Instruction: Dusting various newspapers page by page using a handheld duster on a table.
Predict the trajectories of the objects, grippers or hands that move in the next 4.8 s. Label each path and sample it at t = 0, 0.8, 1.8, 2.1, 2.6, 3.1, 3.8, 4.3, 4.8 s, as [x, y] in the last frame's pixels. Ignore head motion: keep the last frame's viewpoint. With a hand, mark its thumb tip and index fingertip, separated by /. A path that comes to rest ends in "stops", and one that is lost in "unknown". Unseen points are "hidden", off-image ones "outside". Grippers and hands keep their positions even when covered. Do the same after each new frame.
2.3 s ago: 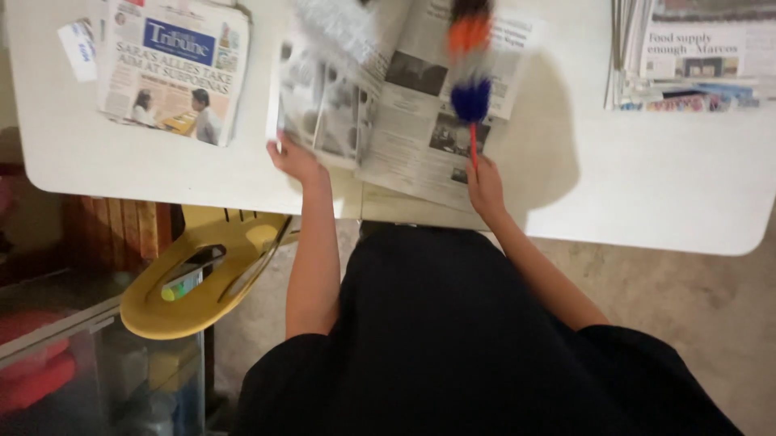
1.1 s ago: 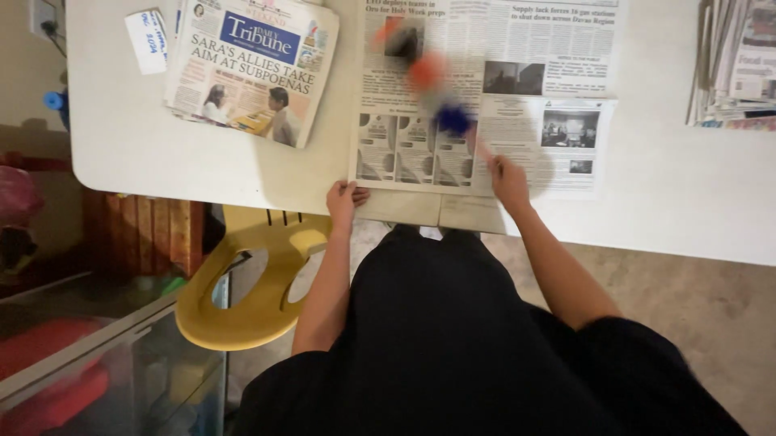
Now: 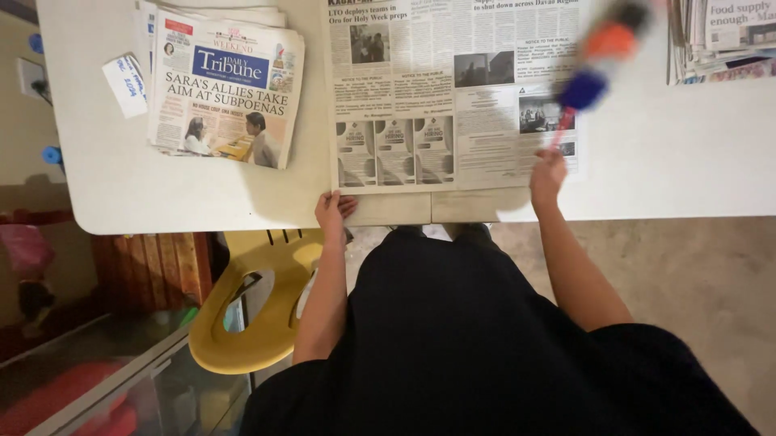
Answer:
multicolored feather duster with red handle: [597, 67] [556, 154] [670, 109] [675, 88] [549, 114] [506, 83] [383, 122] [510, 89] [549, 154]
Gold Star Daily newspaper: [453, 82] [466, 89] [480, 99] [470, 96] [461, 95] [444, 94] [451, 101] stops
left hand: [336, 190]/[340, 193] [407, 156]/[404, 153] [569, 165]/[565, 164] [457, 139]/[457, 132] [345, 187]/[344, 175] [334, 195]/[337, 196] [336, 198]/[342, 198] [334, 198]/[339, 198] [346, 197]/[341, 195]
right hand: [556, 151]/[542, 157] [594, 231]/[591, 231] [650, 197]/[636, 205] [646, 180]/[627, 191] [575, 193]/[571, 206] [521, 169]/[521, 174] [466, 171]/[465, 167] [538, 176]/[542, 176] [576, 233]/[575, 230]

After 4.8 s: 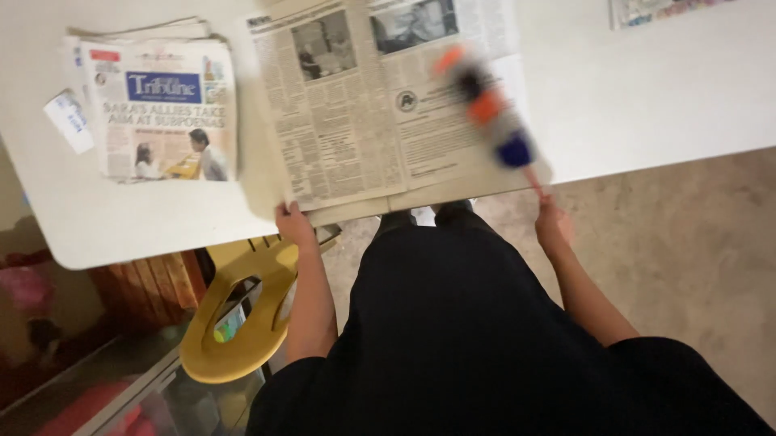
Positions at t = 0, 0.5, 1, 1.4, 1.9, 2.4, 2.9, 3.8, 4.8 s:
multicolored feather duster with red handle: [498, 127] [603, 79] [633, 70] [615, 55] [445, 130] [372, 163] [362, 50] [476, 68] [528, 51]
Gold Star Daily newspaper: [388, 87] [401, 91] [409, 98] [399, 99] [381, 100] [375, 98] [378, 101] [378, 99] [380, 117]
left hand: [294, 203]/[291, 201] [483, 157]/[479, 151] [525, 157]/[517, 157] [431, 129]/[428, 126] [297, 200]/[300, 182] [281, 201]/[287, 198] [280, 203]/[296, 202] [319, 200]/[314, 199] [434, 196]/[434, 191]
right hand: [536, 205]/[536, 201] [577, 176]/[573, 180] [600, 168]/[589, 177] [594, 152]/[580, 166] [506, 177]/[510, 176] [463, 180]/[464, 179] [419, 131]/[426, 137] [505, 160]/[505, 160] [559, 141]/[555, 143]

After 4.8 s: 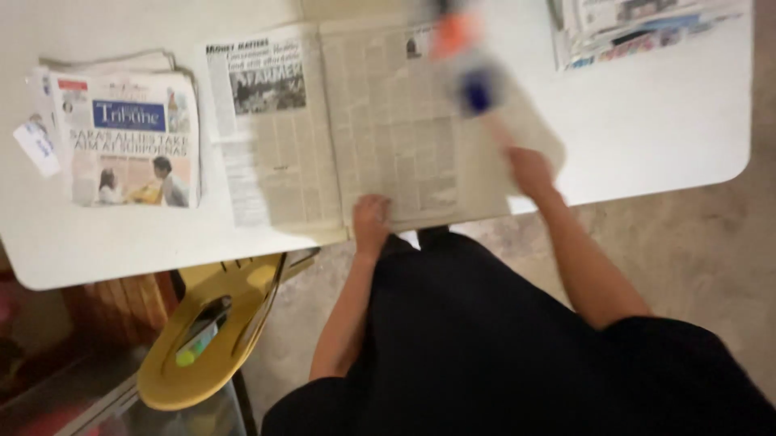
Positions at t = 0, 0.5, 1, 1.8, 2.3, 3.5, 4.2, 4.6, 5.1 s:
multicolored feather duster with red handle: [466, 63] [537, 46] [541, 96] [320, 204] [286, 154] [408, 57] stops
Gold Star Daily newspaper: [330, 126] [341, 130] [323, 108] [290, 119] [288, 125] [270, 122] [296, 125] [304, 129] [385, 90]
left hand: [386, 205]/[386, 200] [422, 201]/[422, 197] [329, 132]/[329, 120] [260, 218]/[265, 218] [259, 218]/[262, 219] [233, 223]/[234, 214] [259, 198]/[241, 184] [278, 194]/[254, 158] [331, 123]/[338, 122]
right hand: [510, 151]/[508, 154] [554, 133]/[555, 148] [549, 187]/[550, 210] [415, 199]/[420, 195] [376, 157]/[387, 156] [335, 191]/[317, 181] [375, 155]/[389, 136] [347, 161]/[355, 155] [404, 171]/[410, 157]

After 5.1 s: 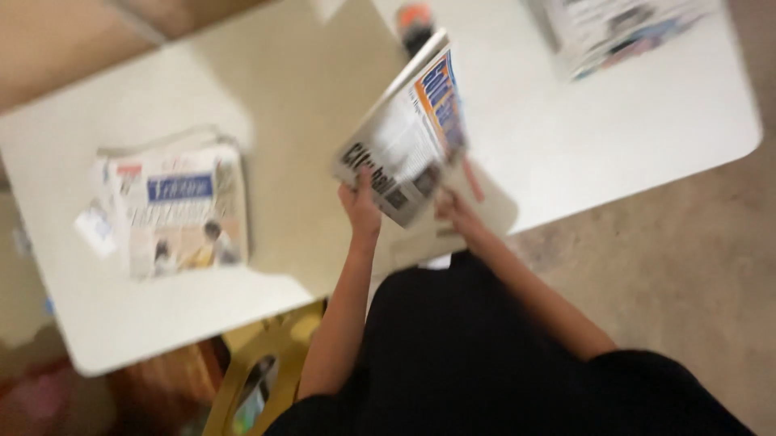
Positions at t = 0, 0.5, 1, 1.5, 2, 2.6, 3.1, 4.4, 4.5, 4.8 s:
Gold Star Daily newspaper: [406, 131] [549, 85] outside outside stops
Daily Tribune newspaper: [179, 211] [179, 211] [179, 211] [179, 211] [179, 211] [164, 210] [250, 226] [385, 180] [382, 181] [393, 173]
left hand: [366, 170]/[372, 168] [481, 124]/[477, 117] [546, 53]/[510, 46] [407, 219]/[407, 210] [250, 260]/[219, 239] [214, 270]/[204, 257] [297, 258]/[299, 251] [349, 217]/[348, 212] [353, 217]/[352, 212] [346, 217]/[345, 214]
right hand: [440, 204]/[442, 190] [590, 133]/[584, 137] [679, 3]/outside [553, 180]/[549, 177] [375, 186]/[371, 185] [282, 246]/[283, 248] [306, 226]/[310, 224] [446, 186]/[446, 165] [445, 185]/[445, 162] [448, 173]/[443, 160]

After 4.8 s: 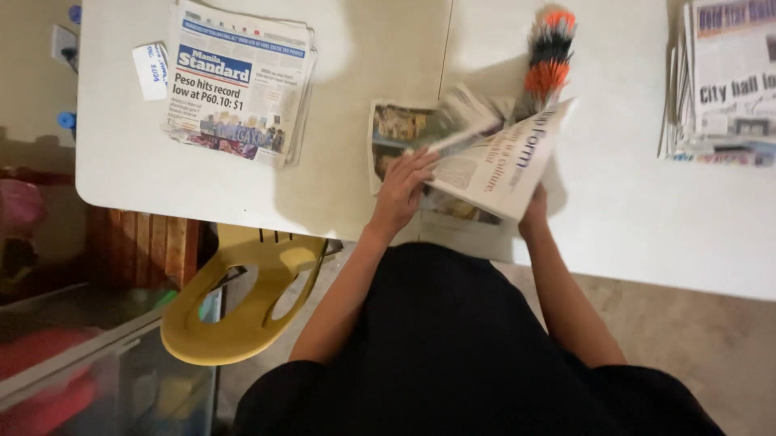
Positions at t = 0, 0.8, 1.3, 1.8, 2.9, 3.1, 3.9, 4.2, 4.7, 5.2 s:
multicolored feather duster with red handle: [542, 94] [542, 94] [542, 94] [542, 94] [542, 94] [542, 94] [544, 113] [563, 98] [496, 113] [598, 69]
Daily Tribune newspaper: [470, 157] [491, 94] [536, 82] [567, 137] [463, 130] [460, 134] [421, 140] [437, 126] [500, 120] [498, 133]
newspaper insert with dark sculpture picture: hidden hidden [433, 151] [428, 129] [254, 99] stops
left hand: [423, 180]/[428, 177] [365, 10]/outside [418, 74]/[425, 62] [397, 194]/[400, 185] [219, 142]/[193, 112] [323, 146]/[336, 137] [362, 177]/[348, 162] [379, 178]/[369, 150] [429, 168]/[424, 141] [419, 181]/[415, 164]
right hand: [517, 181]/[516, 167] [555, 128]/[555, 120] [641, 78]/[648, 66] [641, 172]/[637, 169] [536, 146]/[532, 148] [535, 148]/[529, 145] [530, 186]/[550, 175] [552, 193]/[549, 197] [550, 194]/[552, 190] [571, 160]/[565, 165]

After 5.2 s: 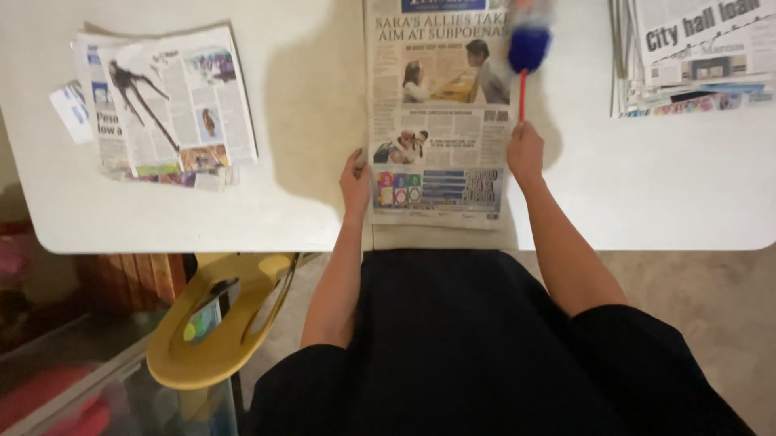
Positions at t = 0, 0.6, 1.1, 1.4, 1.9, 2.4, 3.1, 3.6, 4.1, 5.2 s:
multicolored feather duster with red handle: [531, 21] [448, 147] [523, 145] [536, 143] [579, 137] [552, 128] [545, 129] [547, 131] [543, 133] [468, 112]
Daily Tribune newspaper: [439, 104] [451, 89] [445, 86] [455, 89] [441, 102] [426, 109] [421, 114] [421, 117] [419, 124] [361, 106]
left hand: [367, 165]/[361, 147] [377, 187]/[373, 167] [399, 179]/[398, 170] [407, 185]/[392, 157] [376, 197]/[367, 170] [408, 204]/[396, 182] [473, 216]/[478, 202] [472, 212]/[473, 210] [466, 199]/[467, 194] [212, 217]/[230, 198]
right hand: [516, 122]/[513, 128] [508, 228]/[511, 228] [509, 239]/[502, 246] [513, 235]/[503, 243] [550, 229]/[546, 237] [558, 222]/[551, 232] [553, 222]/[548, 234] [552, 226]/[547, 237] [551, 225]/[546, 237] [493, 210]/[492, 216]

